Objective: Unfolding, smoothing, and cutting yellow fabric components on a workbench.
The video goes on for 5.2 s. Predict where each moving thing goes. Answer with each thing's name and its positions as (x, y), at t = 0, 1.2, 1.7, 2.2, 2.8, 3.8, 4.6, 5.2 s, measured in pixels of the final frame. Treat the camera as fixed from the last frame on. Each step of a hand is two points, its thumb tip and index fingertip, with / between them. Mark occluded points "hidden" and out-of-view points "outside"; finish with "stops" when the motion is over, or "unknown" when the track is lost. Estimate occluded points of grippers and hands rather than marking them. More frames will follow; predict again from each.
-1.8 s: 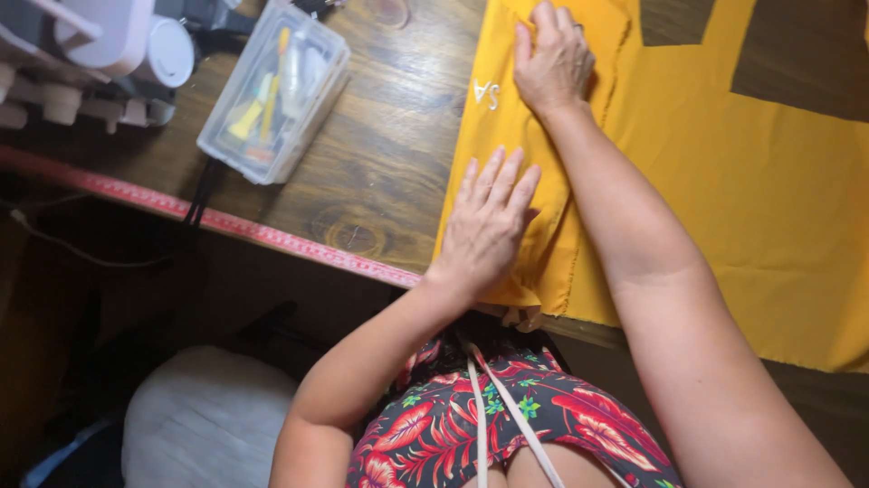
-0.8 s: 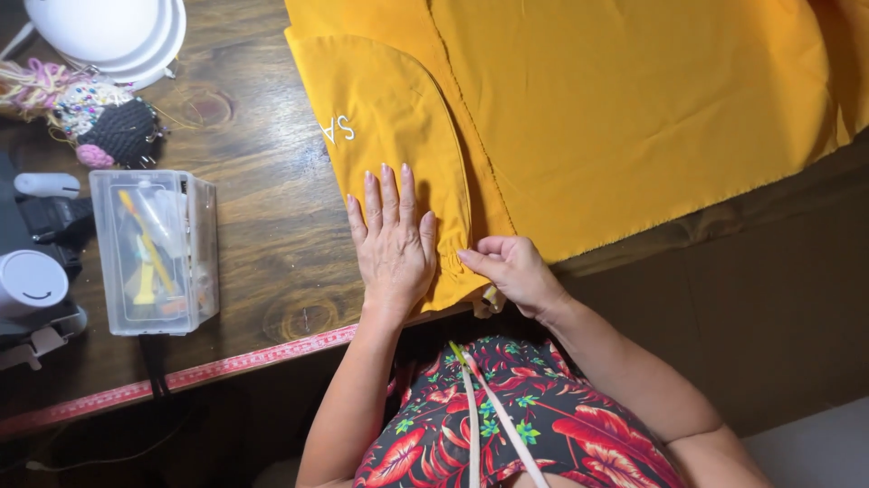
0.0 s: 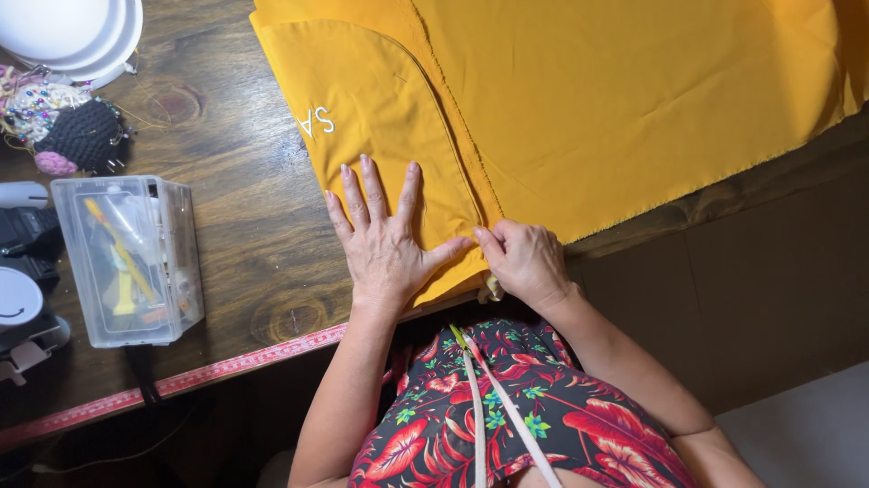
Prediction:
yellow sleeve with SA lettering: (380, 142) (387, 173) (387, 143) (374, 150) (382, 151) (386, 164) (393, 166) (394, 165)
left hand: (471, 243)/(415, 164) (455, 253)/(407, 188) (453, 256)/(403, 181) (458, 247)/(421, 184) (468, 240)/(454, 197) (470, 248)/(461, 207) (348, 208)/(337, 220) (346, 211)/(336, 225)
right hand: (478, 231)/(498, 254) (296, 140)/(283, 93) (300, 52)/(304, 31) (281, 44)/(282, 30) (268, 32)/(278, 28) (489, 254)/(488, 236) (426, 118)/(431, 87) (431, 102)/(437, 98)

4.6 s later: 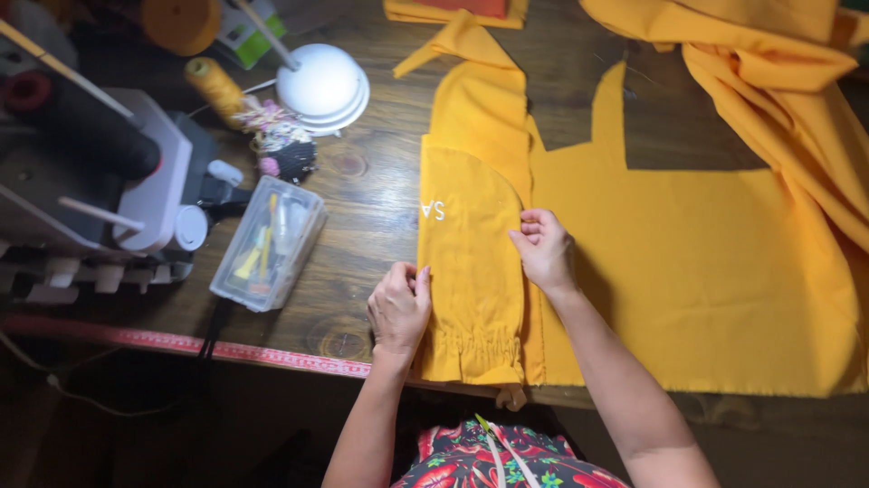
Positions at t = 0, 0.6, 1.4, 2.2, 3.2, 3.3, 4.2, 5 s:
large yellow fabric: (706, 258) (706, 258) (706, 258) (706, 258) (653, 237) (650, 270) stops
metal scissors: hidden hidden hidden hidden outside outside (814, 427) (552, 462)
left hand: (429, 271)/(415, 277) (426, 272)/(414, 279) (492, 190)/(474, 155) (514, 211)/(480, 163) (542, 267)/(529, 248) (523, 261)/(508, 218) (526, 401)/(515, 326) (514, 423)/(509, 327)
right hand: (513, 233)/(525, 215) (520, 225)/(526, 224) (479, 159)/(478, 151) (648, 287)/(609, 327) (740, 264)/(765, 237) (834, 261)/(846, 251) (771, 450)/(802, 439) outside/(520, 475)

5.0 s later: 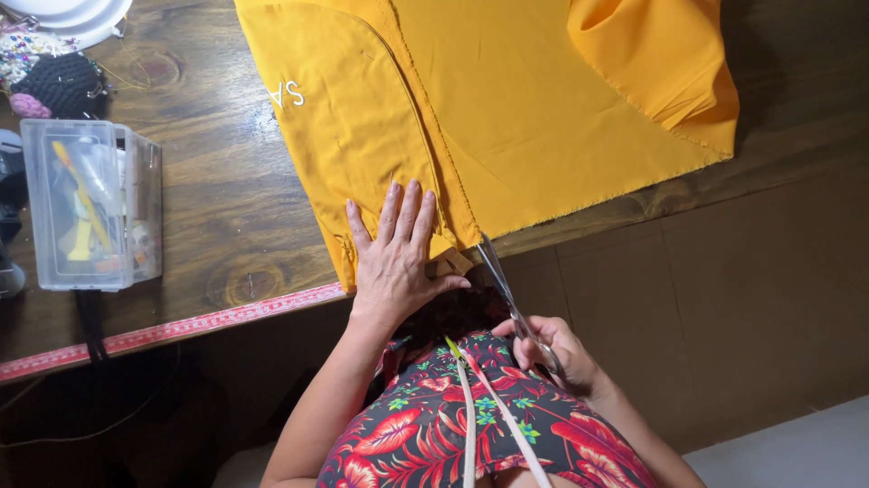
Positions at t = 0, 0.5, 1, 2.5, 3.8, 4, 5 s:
metal scissors: (516, 309) (493, 282) (495, 281) (471, 249) (455, 215) (453, 214) (451, 197)
left hand: (470, 287)/(430, 192) (474, 285)/(427, 190) (472, 275)/(424, 191) (470, 277)/(416, 191) (446, 262)/(407, 188) stops
right hand: (520, 343)/(494, 332) (485, 314)/(478, 298) (483, 316)/(484, 314) (459, 277)/(472, 292) (441, 241)/(461, 255) (438, 241)/(460, 254) (438, 220)/(459, 236)

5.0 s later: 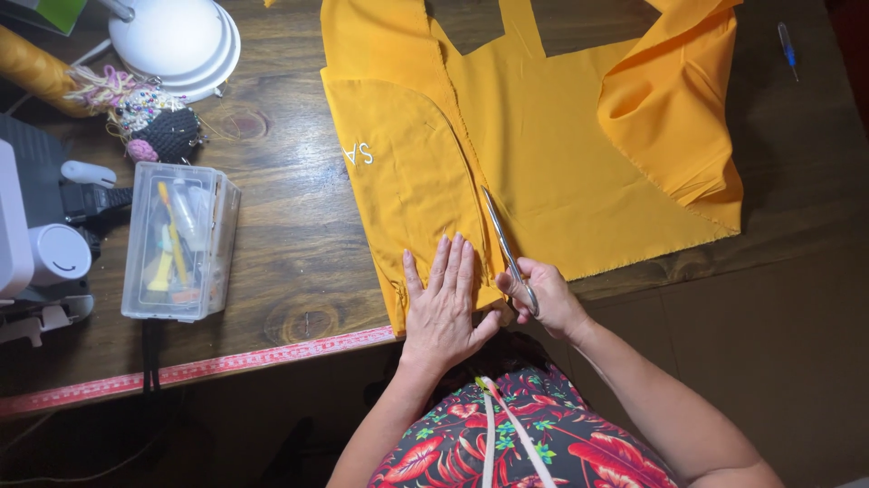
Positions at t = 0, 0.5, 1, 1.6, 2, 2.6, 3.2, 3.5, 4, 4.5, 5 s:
metal scissors: (509, 253) (505, 241) (499, 228) (494, 218) (488, 204) (486, 193) (485, 180) (487, 178) (484, 167) (481, 156) (485, 155)
right hand: (492, 273)/(507, 289) (485, 264)/(504, 277) (479, 250)/(498, 263) (471, 238)/(491, 254) (467, 219)/(486, 239) (467, 210)/(489, 221) (465, 196)/(488, 206) (469, 196)/(491, 207) (469, 185)/(487, 199) (473, 173)/(474, 186) (473, 177)/(491, 186)

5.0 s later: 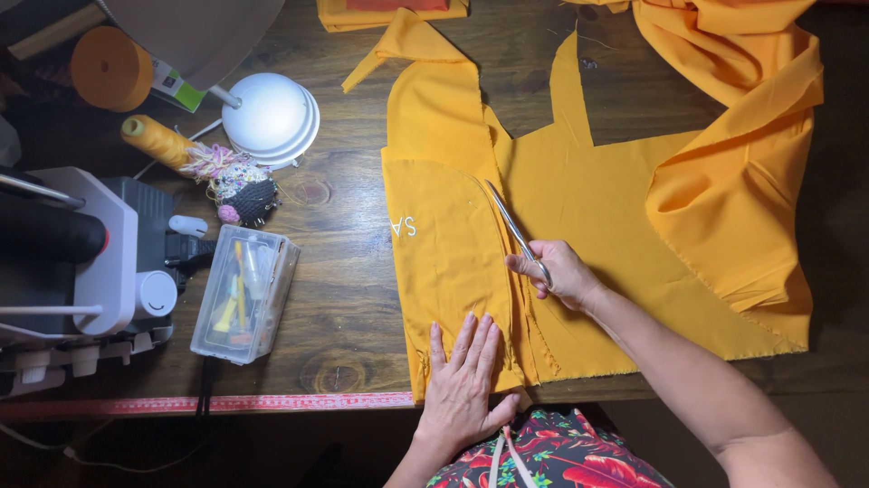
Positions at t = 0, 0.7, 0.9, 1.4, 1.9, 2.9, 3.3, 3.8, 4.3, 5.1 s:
metal scissors: (520, 239) (522, 227) (517, 217) (518, 208) (520, 200) (503, 186) (508, 187) (502, 176) (492, 168) (482, 161)
left hand: (521, 396)/(497, 326) (521, 393)/(496, 325) (520, 394)/(496, 326) (518, 392)/(495, 325) (527, 387)/(497, 323) (461, 207)/(415, 178) stops
right hand: (505, 260)/(525, 267) (508, 245)/(533, 252) (508, 233)/(528, 242) (508, 227)/(532, 232) (513, 222)/(545, 220) (508, 214)/(527, 215) (518, 217)/(536, 210) (518, 205)/(532, 193) (510, 196)/(523, 182) (501, 187)/(512, 172)

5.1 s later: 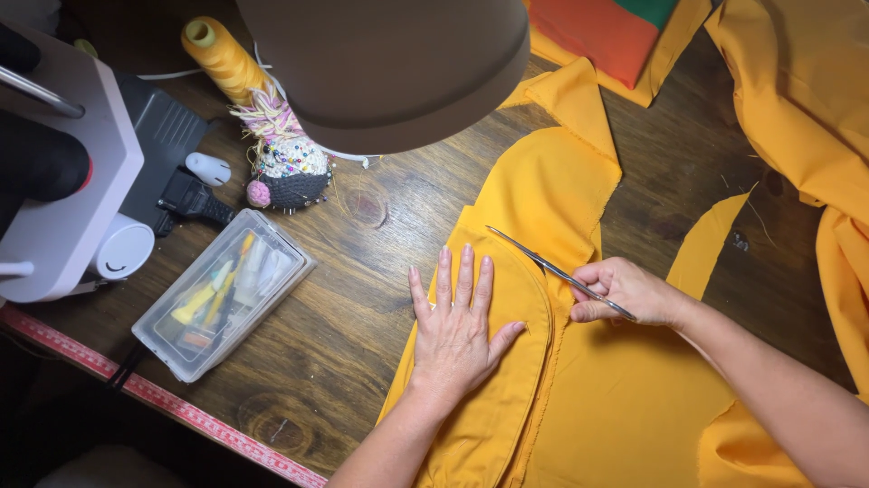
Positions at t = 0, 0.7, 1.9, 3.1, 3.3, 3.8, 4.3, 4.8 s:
large yellow fabric: (686, 393) (686, 393) (686, 393) (686, 393) (686, 393) (686, 393) (708, 432) (725, 463)
metal scissors: (563, 275) (549, 264) (524, 244) (669, 341) (652, 334) (689, 347) (836, 476) outside
yellow fabric offcut: hidden hidden (546, 186) (543, 196) (541, 194) (458, 88) (462, 143) (462, 143)
left hand: (524, 325)/(489, 258) (524, 324)/(488, 257) (525, 325)/(489, 255) (552, 312)/(540, 259) (519, 246)/(513, 248) (522, 134)/(499, 97) (595, 422)/(582, 334) (564, 449)/(569, 378)
right hand: (568, 318)/(589, 309) (555, 312)/(576, 295) (533, 294)/(570, 263) (642, 386)/(671, 371) (630, 375)/(657, 367) (656, 387)/(695, 380) outside outside

